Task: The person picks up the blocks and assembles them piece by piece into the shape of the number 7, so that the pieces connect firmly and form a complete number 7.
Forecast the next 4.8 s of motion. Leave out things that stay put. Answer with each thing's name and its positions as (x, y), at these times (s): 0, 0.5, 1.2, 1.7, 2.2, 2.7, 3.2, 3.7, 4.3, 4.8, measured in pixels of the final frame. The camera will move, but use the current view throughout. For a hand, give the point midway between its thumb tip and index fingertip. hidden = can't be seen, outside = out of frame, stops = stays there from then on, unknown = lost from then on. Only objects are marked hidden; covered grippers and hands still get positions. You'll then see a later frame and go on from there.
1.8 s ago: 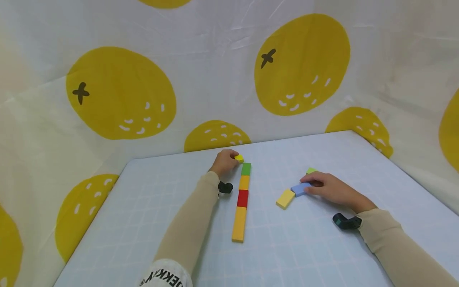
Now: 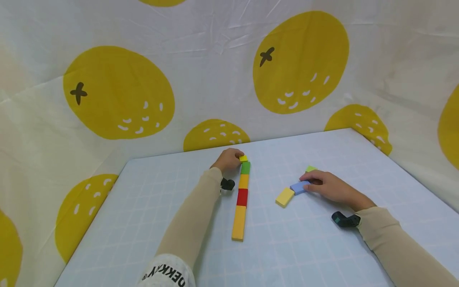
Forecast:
left hand: (240, 159) (241, 160) (241, 161) (241, 160) (240, 160) (240, 160) (237, 157) (244, 158) (248, 170) (232, 174)

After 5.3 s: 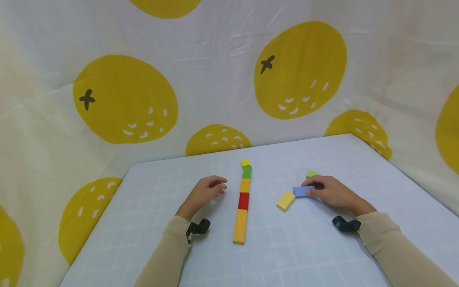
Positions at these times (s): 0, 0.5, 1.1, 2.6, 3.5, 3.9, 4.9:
blue rectangular block: (303, 191) (304, 190) (303, 190) (286, 170) (262, 161) (254, 158) (242, 157)
left hand: (225, 185) (218, 190) (209, 195) (204, 201) (212, 207) stops
right hand: (306, 190) (305, 189) (303, 192) (287, 172) (263, 163) (256, 161) (244, 158)

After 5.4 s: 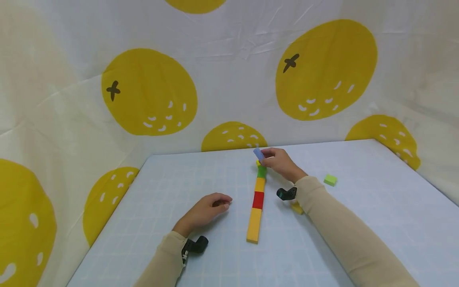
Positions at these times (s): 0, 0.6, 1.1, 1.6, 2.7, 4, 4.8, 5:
blue rectangular block: (259, 155) (257, 152) (255, 151) (251, 155) (248, 164) stops
right hand: (260, 158) (257, 156) (257, 153) (252, 156) (249, 163) (252, 162) stops

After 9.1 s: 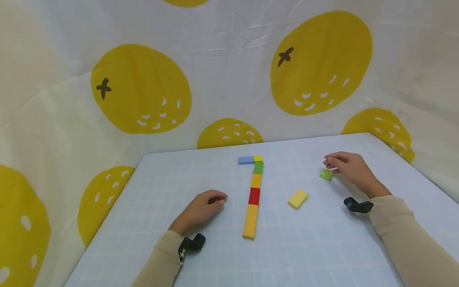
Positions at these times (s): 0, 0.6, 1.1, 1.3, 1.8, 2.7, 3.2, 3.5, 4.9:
small light green square block: (326, 175) (326, 175) (326, 175) (325, 174) (325, 173) (325, 173) (325, 174) (325, 173) (312, 172)
left hand: (224, 201) (225, 201) (224, 201) (224, 201) (224, 201) (257, 196) (285, 200) (292, 211) (261, 199)
right hand: (328, 158) (330, 164) (327, 170) (327, 173) (326, 173) (326, 173) (325, 174) (325, 173) (312, 171)

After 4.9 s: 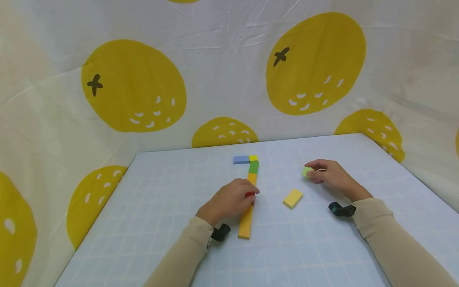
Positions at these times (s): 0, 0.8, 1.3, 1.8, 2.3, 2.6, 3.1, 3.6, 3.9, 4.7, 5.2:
small light green square block: (307, 171) (302, 172) (294, 173) (279, 169) (269, 165) (264, 160) (257, 155) (253, 156) (250, 154) (241, 154) (235, 153)
right hand: (307, 170) (302, 170) (293, 172) (278, 168) (267, 163) (262, 158) (255, 152) (253, 152) (250, 151) (240, 153) (235, 152)

